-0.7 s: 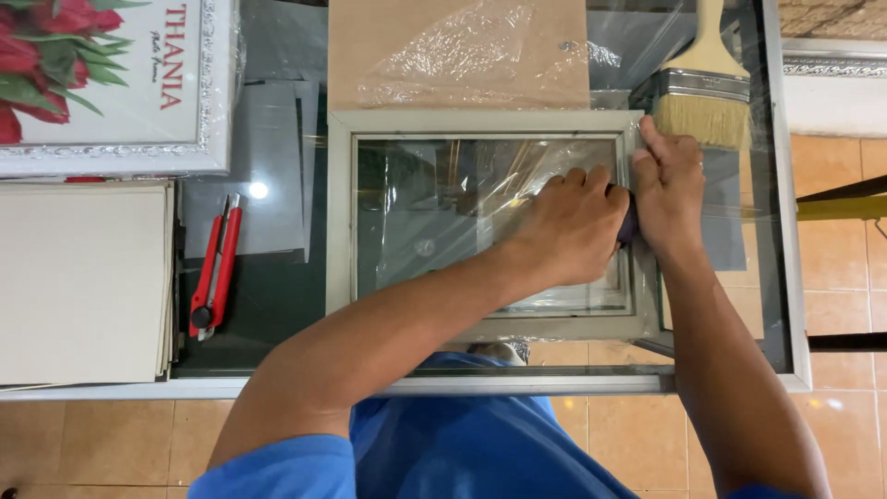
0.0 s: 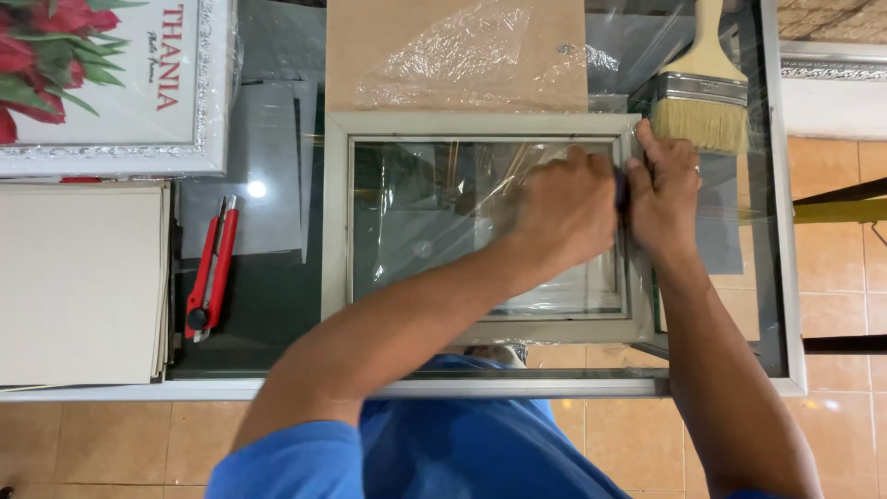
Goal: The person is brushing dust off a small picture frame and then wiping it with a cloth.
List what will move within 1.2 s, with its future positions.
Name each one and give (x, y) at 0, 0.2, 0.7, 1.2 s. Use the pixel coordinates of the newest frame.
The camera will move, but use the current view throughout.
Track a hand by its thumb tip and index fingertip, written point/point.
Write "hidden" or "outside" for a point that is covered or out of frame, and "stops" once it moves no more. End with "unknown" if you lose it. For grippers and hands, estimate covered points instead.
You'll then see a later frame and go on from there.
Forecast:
dark blue cloth: (619, 190) (574, 180) (496, 162) hidden
left hand: (591, 206)/(578, 183) (561, 206)/(537, 183) (498, 192)/(471, 171) (598, 174)/(595, 166)

